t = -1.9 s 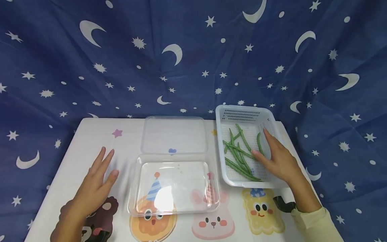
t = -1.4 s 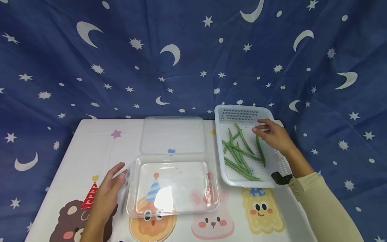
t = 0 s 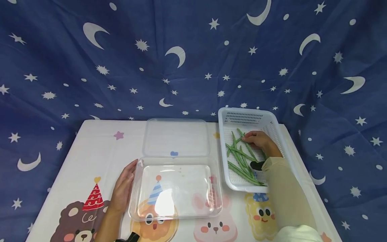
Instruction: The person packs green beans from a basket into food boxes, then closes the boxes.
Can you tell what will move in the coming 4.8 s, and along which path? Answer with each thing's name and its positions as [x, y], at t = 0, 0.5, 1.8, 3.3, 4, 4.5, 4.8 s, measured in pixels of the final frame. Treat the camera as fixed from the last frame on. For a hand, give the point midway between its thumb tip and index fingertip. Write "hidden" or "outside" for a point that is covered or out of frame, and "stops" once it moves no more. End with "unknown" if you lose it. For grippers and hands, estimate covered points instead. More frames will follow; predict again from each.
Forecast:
clear plastic food box: [175, 190] [175, 190] [174, 183] stops
green bean: [248, 145] [248, 145] [247, 144] [237, 145] [216, 163] [202, 172] [196, 174]
right hand: [242, 137] [242, 138] [243, 137] [234, 137] [214, 153] [201, 160] [195, 162]

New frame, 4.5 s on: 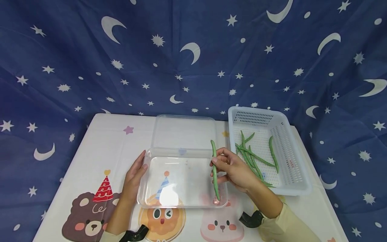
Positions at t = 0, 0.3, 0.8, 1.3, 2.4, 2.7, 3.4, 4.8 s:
green bean: [215, 170] [209, 172] [204, 172] [202, 171] [200, 173] [186, 180] stops
right hand: [212, 158] [206, 160] [201, 161] [200, 161] [198, 164] [198, 165] [215, 157] [264, 130]

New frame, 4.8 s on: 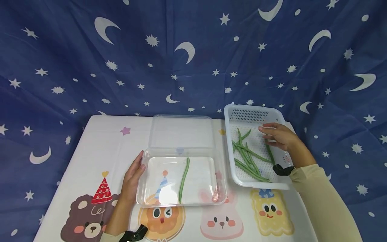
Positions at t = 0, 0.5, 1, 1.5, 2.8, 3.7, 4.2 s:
green bean: [269, 151] [268, 151] [259, 150] [257, 152] [251, 149] [230, 165] [209, 168]
right hand: [260, 127] [262, 132] [252, 141] [250, 148] [246, 137] [229, 155] [207, 160]

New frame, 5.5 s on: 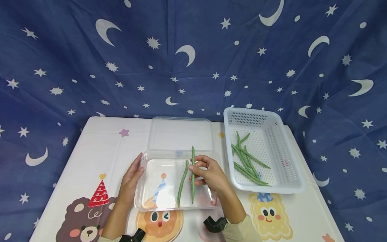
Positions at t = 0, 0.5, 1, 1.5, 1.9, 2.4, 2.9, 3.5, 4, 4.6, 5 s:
green bean: [193, 175] [193, 177] [181, 184] stops
right hand: [189, 163] [189, 165] [190, 164] [198, 165] [226, 157] [251, 138] [247, 141] [243, 147] [242, 152] stops

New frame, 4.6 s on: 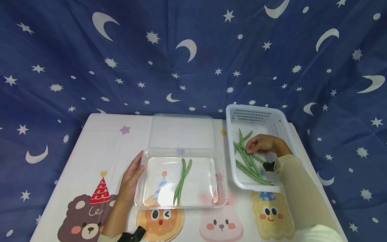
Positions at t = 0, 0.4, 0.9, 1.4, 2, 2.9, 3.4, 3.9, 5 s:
green bean: [253, 155] [253, 154] [257, 155] [255, 153] [251, 153] [228, 167] [212, 172] [201, 182] [193, 177]
right hand: [246, 152] [246, 150] [248, 144] [249, 140] [248, 141] [225, 153] [211, 159] [201, 170] [193, 165]

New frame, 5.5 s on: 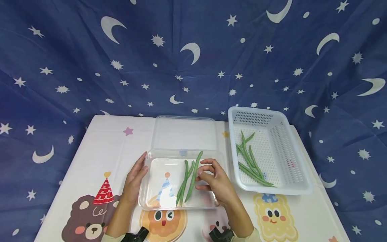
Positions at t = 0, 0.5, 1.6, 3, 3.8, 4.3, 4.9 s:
green bean: [246, 150] [246, 150] [246, 150] [246, 150] [245, 150] [247, 149] [252, 144]
right hand: [198, 166] [203, 166] [252, 129] [242, 137] [242, 141] [244, 140] [249, 133]

